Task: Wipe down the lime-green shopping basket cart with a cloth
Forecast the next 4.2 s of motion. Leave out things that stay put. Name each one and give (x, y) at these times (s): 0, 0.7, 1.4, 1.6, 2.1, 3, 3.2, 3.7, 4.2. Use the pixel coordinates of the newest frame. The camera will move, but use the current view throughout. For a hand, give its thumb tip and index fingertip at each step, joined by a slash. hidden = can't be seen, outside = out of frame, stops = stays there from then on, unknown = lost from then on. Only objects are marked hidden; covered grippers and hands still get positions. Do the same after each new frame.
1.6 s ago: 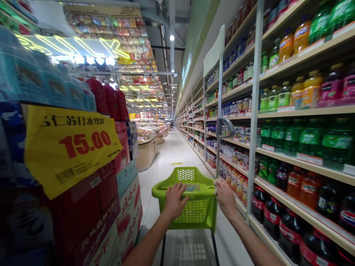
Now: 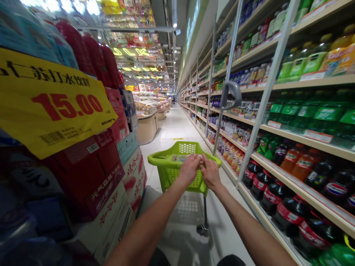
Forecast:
lime-green shopping basket cart: (183, 167) (187, 168) (188, 167) (192, 166) (190, 175) (199, 186) (197, 185) (196, 185) (197, 181)
small patterned whitish cloth: (200, 159) (167, 156) (178, 160) (196, 165) (208, 172) (181, 181) (158, 179) (160, 178) (194, 189)
left hand: (193, 161)/(197, 158) (172, 159)/(177, 156) (175, 163)/(181, 161) (192, 171)/(199, 168) (202, 178)/(209, 173) (171, 191)/(179, 182) (160, 188)/(167, 180) (162, 187)/(167, 178) (190, 179)/(195, 177)
right hand: (202, 164)/(202, 154) (205, 163)/(203, 158) (200, 161)/(200, 155) (213, 160)/(211, 155) (221, 176)/(219, 178) (218, 188)/(214, 180) (217, 189)/(213, 181) (216, 191)/(213, 182) (193, 193)/(195, 177)

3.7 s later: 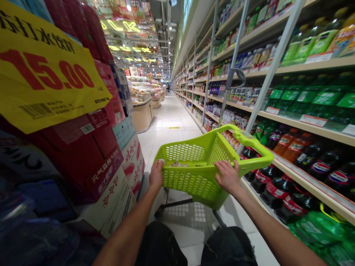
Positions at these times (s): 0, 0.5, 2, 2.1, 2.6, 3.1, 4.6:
small patterned whitish cloth: (161, 162) (196, 170) (238, 155) (233, 156) (227, 153) (218, 154) (239, 150)
left hand: (163, 171)/(168, 161) (193, 160)/(197, 159) (178, 177)/(180, 165) (177, 177)/(180, 164) (176, 177)/(179, 164) (175, 174)/(179, 165) (162, 181)/(166, 166)
right hand: (217, 172)/(214, 164) (196, 174)/(198, 159) (231, 158)/(237, 148) (230, 158)/(232, 149) (232, 159)/(223, 153) (227, 162)/(218, 154) (238, 157)/(233, 151)

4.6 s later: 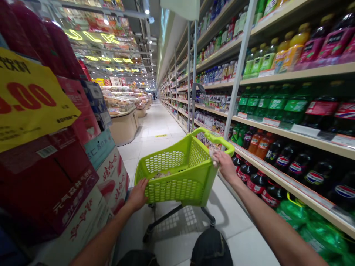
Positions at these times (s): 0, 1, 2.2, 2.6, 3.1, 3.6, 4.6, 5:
lime-green shopping basket cart: (179, 171) (176, 172) (179, 173) (179, 168) (177, 163) (176, 166) (182, 166) (181, 168)
small patterned whitish cloth: (214, 154) (210, 153) (188, 167) (194, 159) (175, 170) (174, 183) (174, 185) (174, 187)
left hand: (143, 197)/(147, 180) (142, 193)/(145, 181) (142, 198)/(145, 182) (149, 198)/(149, 182) (154, 205)/(154, 187) (160, 202)/(164, 187) (162, 202)/(169, 188) (162, 204)/(168, 189)
right hand: (214, 162)/(209, 157) (216, 157)/(213, 153) (198, 171)/(190, 167) (197, 166)/(191, 161) (181, 174)/(174, 170) (184, 188)/(176, 182) (186, 195)/(179, 188) (184, 197)/(177, 189)

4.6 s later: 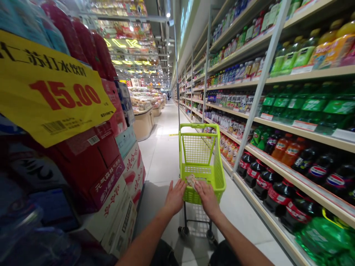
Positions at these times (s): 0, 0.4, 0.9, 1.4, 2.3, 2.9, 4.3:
lime-green shopping basket cart: (200, 164) (200, 165) (198, 165) (201, 169) (201, 164) (203, 163) (188, 169)
small patterned whitish cloth: (192, 181) (191, 183) (190, 183) (194, 180) (190, 180) (194, 185) (208, 187)
left hand: (181, 195)/(187, 184) (181, 197)/(186, 184) (184, 196)/(187, 183) (195, 186)/(198, 178) (191, 185)/(194, 180) (192, 195)/(196, 179) (189, 195)/(187, 197)
right hand: (204, 193)/(196, 184) (202, 194)/(195, 185) (198, 193)/(193, 182) (217, 187)/(218, 176) (216, 186)/(217, 176) (194, 192)/(194, 178) (213, 195)/(207, 185)

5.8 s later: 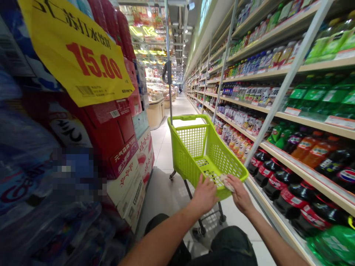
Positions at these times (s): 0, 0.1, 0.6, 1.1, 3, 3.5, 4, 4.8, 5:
lime-green shopping basket cart: (202, 158) (207, 159) (215, 166) (206, 164) (213, 162) (205, 161) (202, 163) (203, 161) (202, 158)
small patterned whitish cloth: (226, 183) (241, 184) (260, 177) (248, 177) (229, 164) (224, 163) (198, 154) (198, 158) (208, 158)
left hand: (220, 198)/(218, 189) (227, 198)/(225, 187) (202, 162)/(199, 158) (195, 161)/(196, 158) unknown
right hand: (232, 187)/(225, 180) (245, 188)/(238, 182) (266, 182)/(262, 178) (245, 181)/(247, 171) (230, 169)/(228, 160) (226, 166)/(223, 158) (203, 159)/(197, 151) (204, 163)/(198, 154) (211, 163)/(206, 155)

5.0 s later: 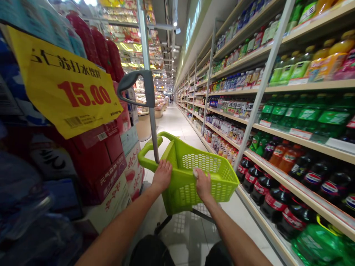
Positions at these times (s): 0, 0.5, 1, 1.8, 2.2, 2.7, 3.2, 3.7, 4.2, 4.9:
lime-green shopping basket cart: (190, 174) (190, 173) (189, 173) (193, 174) (192, 177) (194, 175) (169, 163) (201, 173) (191, 171) (190, 174)
small patterned whitish cloth: (196, 173) (194, 174) (223, 180) (193, 172) (150, 113) (157, 146) (173, 169) (197, 170) (224, 173) (205, 173)
left hand: (169, 174)/(171, 165) (168, 172)/(172, 164) (169, 171)/(172, 162) (169, 174)/(173, 162) (152, 173)/(157, 158) (150, 175)/(157, 159) (160, 184)/(160, 168) (163, 174)/(168, 163) (170, 176)/(176, 164) (172, 181)/(178, 167)
right hand: (199, 178)/(194, 170) (201, 177)/(195, 172) (225, 184)/(218, 177) (199, 177)/(191, 171) (155, 128)/(146, 125) (164, 157)/(156, 153) (114, 172)/(117, 165) (204, 179)/(196, 172) (225, 179)/(218, 172) (214, 184)/(207, 174)

